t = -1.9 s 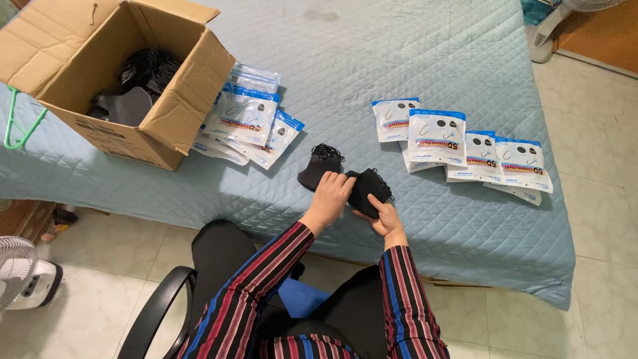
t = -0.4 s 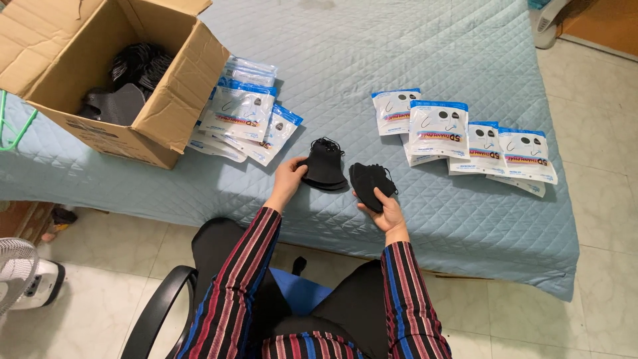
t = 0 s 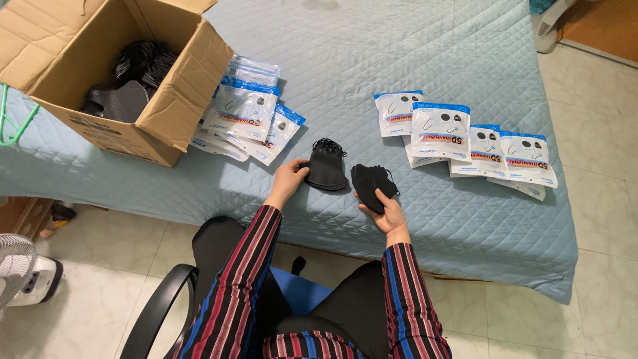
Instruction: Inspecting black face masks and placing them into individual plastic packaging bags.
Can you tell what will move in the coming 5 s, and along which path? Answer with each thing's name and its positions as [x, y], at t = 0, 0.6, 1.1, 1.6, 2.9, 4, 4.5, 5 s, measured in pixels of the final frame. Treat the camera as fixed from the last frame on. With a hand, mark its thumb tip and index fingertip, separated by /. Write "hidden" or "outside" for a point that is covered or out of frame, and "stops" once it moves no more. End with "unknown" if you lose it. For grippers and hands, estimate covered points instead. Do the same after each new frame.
black face mask: hidden hidden hidden hidden [370, 185] [349, 174] [324, 154] [325, 166]
left hand: [309, 170]/[309, 162] [309, 171]/[309, 163] [306, 166]/[308, 162] [305, 168]/[305, 159] [359, 183]/[352, 159] [333, 168]/[336, 163] [306, 156]/[305, 153] [306, 166]/[307, 160]

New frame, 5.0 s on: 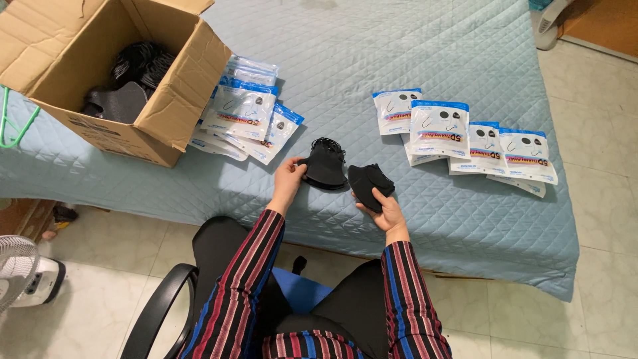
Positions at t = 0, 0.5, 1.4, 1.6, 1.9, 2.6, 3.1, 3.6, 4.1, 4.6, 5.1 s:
black face mask: hidden hidden hidden hidden hidden [369, 185] [370, 185] [369, 186] [369, 185] [361, 180] [324, 151]
left hand: [305, 166]/[306, 160] [306, 169]/[305, 161] [307, 166]/[307, 162] [307, 167]/[307, 163] [307, 168]/[308, 162] [351, 184]/[351, 167] [354, 190]/[350, 168] [353, 192]/[348, 171] [352, 194]/[351, 178] [346, 180]/[350, 171] [309, 155]/[310, 148]

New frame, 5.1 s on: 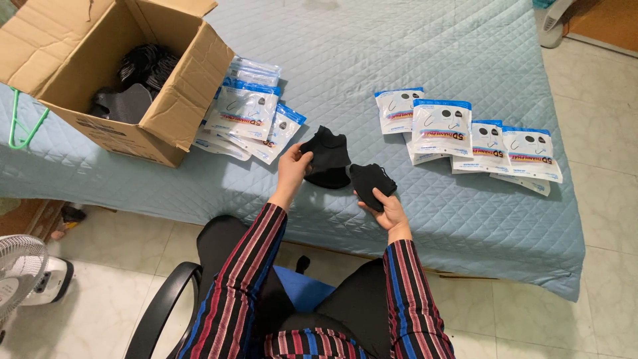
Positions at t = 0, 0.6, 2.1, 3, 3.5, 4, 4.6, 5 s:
black face mask: [325, 150] [320, 163] stops
left hand: [310, 154]/[311, 147] [308, 171]/[308, 157] [334, 190]/[314, 148] [333, 189]/[315, 150] [334, 190]/[324, 168] [335, 150]/[317, 129] [357, 188]/[352, 164] [356, 183]/[354, 180]

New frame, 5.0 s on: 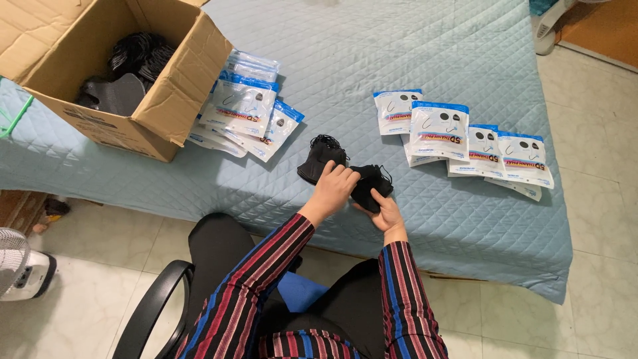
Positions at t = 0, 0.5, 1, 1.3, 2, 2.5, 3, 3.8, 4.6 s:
bunch of black face masks: [371, 187] [370, 190] [372, 186] [371, 185] [373, 181] [355, 181] [360, 180] [368, 182] [365, 184]
black face mask: [370, 184] [367, 180] [331, 159] [326, 163] stops
left hand: [354, 182]/[352, 180] [351, 175]/[353, 176] [312, 161]/[311, 154] [308, 164]/[307, 156] [325, 186]/[303, 143] [319, 185]/[301, 144] [319, 186]/[305, 148] [320, 184]/[307, 148] [346, 181]/[344, 166]
right hand: [371, 189]/[367, 179] [371, 188]/[368, 181] [372, 185]/[368, 178] [373, 185]/[368, 179] [374, 179]/[371, 175] [352, 181]/[346, 175] [361, 179]/[355, 171] [373, 185]/[367, 178] [365, 186]/[366, 180]

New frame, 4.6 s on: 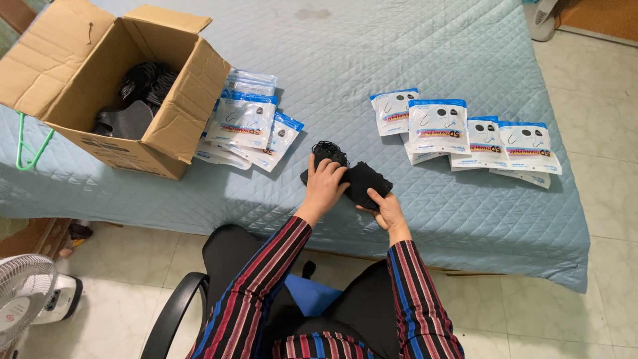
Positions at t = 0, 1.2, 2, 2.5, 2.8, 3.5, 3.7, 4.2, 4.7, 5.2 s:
black face mask: [366, 183] [328, 165] [324, 168] [324, 168] [324, 168] [324, 168] hidden hidden hidden hidden
black face mask: hidden hidden hidden [364, 188] [364, 188] [353, 156] [329, 164] [326, 169] stops
left hand: [348, 184]/[345, 169] [310, 171]/[310, 162] [318, 172]/[309, 160] [354, 191]/[349, 173] [350, 183]/[352, 176] [331, 159]/[331, 155] [312, 162]/[312, 160] [311, 171]/[310, 167] [324, 189]/[306, 155] [317, 191]/[304, 154]
right hand: [367, 188]/[368, 182] [377, 181]/[368, 183] [372, 184]/[369, 179] [371, 186]/[369, 183] [370, 186]/[369, 183] [378, 181]/[371, 180] stops

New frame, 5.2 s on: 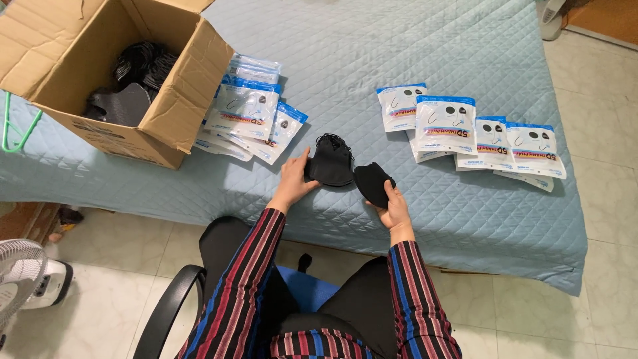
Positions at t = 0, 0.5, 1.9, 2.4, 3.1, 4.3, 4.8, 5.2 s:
black face mask: hidden hidden hidden [369, 181] [369, 178] [329, 164] [330, 158] [330, 158]
left hand: [319, 186]/[307, 147] [320, 184]/[309, 149] [319, 184]/[309, 150] [334, 178]/[330, 154] [354, 177]/[351, 174] [313, 165]/[307, 152] [344, 168]/[340, 159] [360, 181]/[357, 166]

